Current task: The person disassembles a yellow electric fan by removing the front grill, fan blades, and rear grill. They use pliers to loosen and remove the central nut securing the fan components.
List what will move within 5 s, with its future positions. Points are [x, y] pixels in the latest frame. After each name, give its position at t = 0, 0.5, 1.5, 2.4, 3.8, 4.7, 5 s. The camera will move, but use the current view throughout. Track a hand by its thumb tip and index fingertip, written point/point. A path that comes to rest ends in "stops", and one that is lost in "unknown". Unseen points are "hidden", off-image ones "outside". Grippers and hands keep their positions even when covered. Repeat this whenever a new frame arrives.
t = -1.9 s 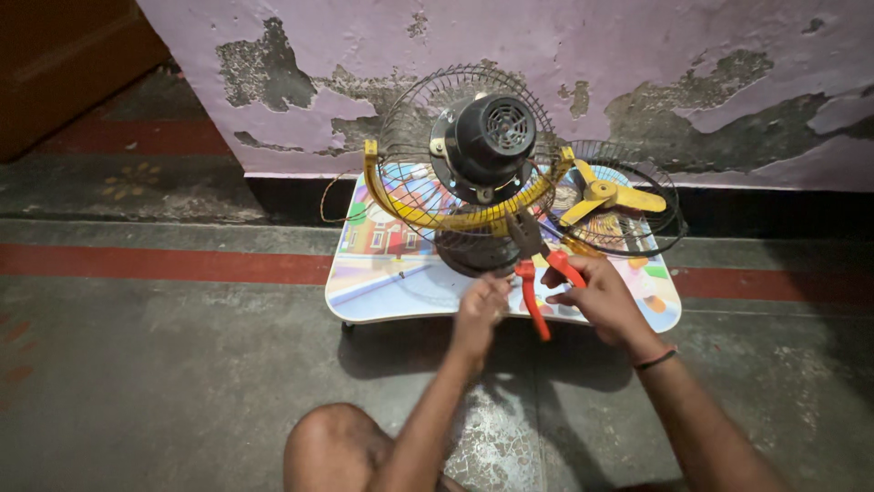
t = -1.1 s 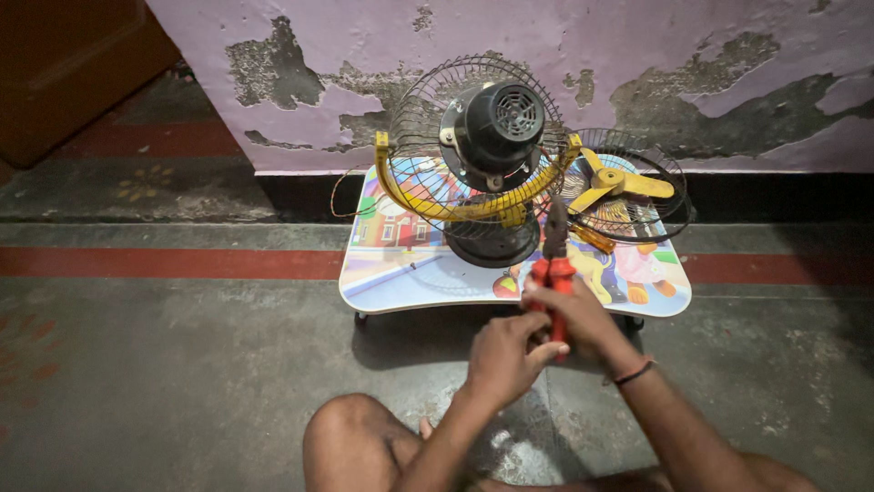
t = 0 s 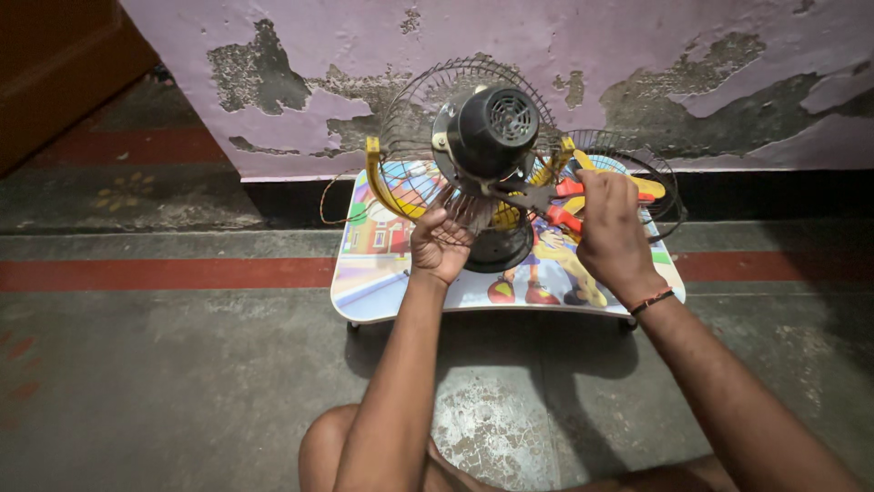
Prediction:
red-handled pliers: [560, 204] [547, 205] [547, 210] [550, 206] [534, 228] [520, 234] [536, 223]
left hand: [441, 212]/[456, 179] [460, 223]/[466, 185] [462, 229]/[466, 188] stops
right hand: [594, 218]/[581, 172] [579, 232]/[573, 178] [575, 237]/[569, 182] [579, 212]/[573, 177] [547, 262]/[556, 220] [522, 274]/[544, 226] [559, 249]/[558, 215]

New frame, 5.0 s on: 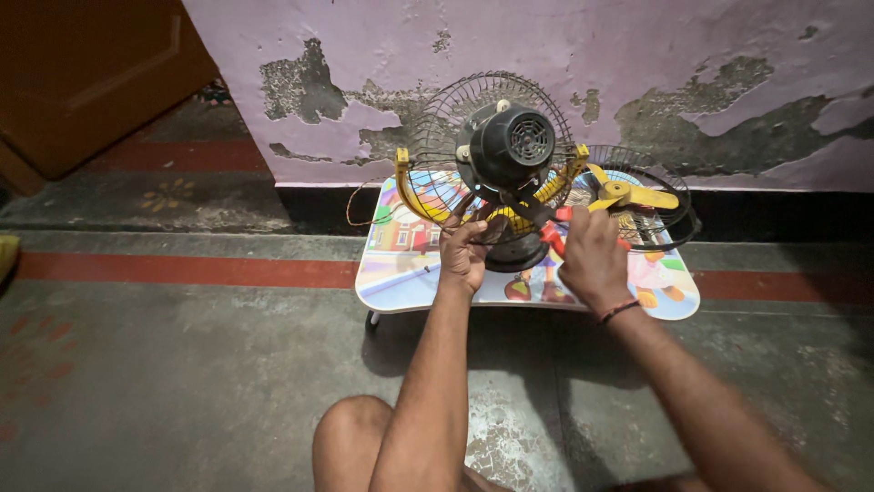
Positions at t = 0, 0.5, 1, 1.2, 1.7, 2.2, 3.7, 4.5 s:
red-handled pliers: [554, 224] [561, 211] [563, 224] [561, 251] [529, 251] [513, 258] [536, 256] [540, 251]
right hand: [575, 249]/[575, 217] [586, 226]/[577, 193] [582, 268]/[582, 212] [576, 302]/[542, 267] [546, 302]/[496, 257] [536, 306]/[477, 269] [567, 297]/[505, 273] [575, 288]/[521, 261]

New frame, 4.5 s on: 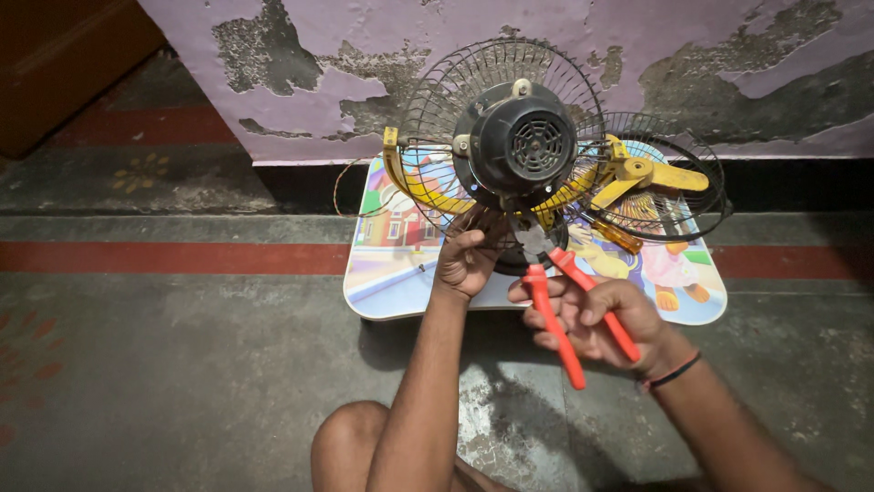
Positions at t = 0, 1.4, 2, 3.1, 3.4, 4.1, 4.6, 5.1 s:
red-handled pliers: [550, 271] [502, 285] [522, 276] [524, 275] [573, 244] [497, 268] [559, 245] [488, 267]
left hand: [479, 237]/[482, 205] [477, 239]/[486, 202] [475, 238]/[481, 203] [473, 237]/[479, 205] [478, 239]/[486, 201] [459, 222]/[471, 185] [458, 222]/[474, 183] [459, 221]/[469, 194]
right hand: [594, 320]/[527, 279] [512, 338]/[466, 287] [536, 319]/[498, 288] [543, 314]/[503, 282] [608, 278]/[572, 268] [502, 313]/[470, 273] [582, 282]/[546, 265] [484, 305]/[461, 268]

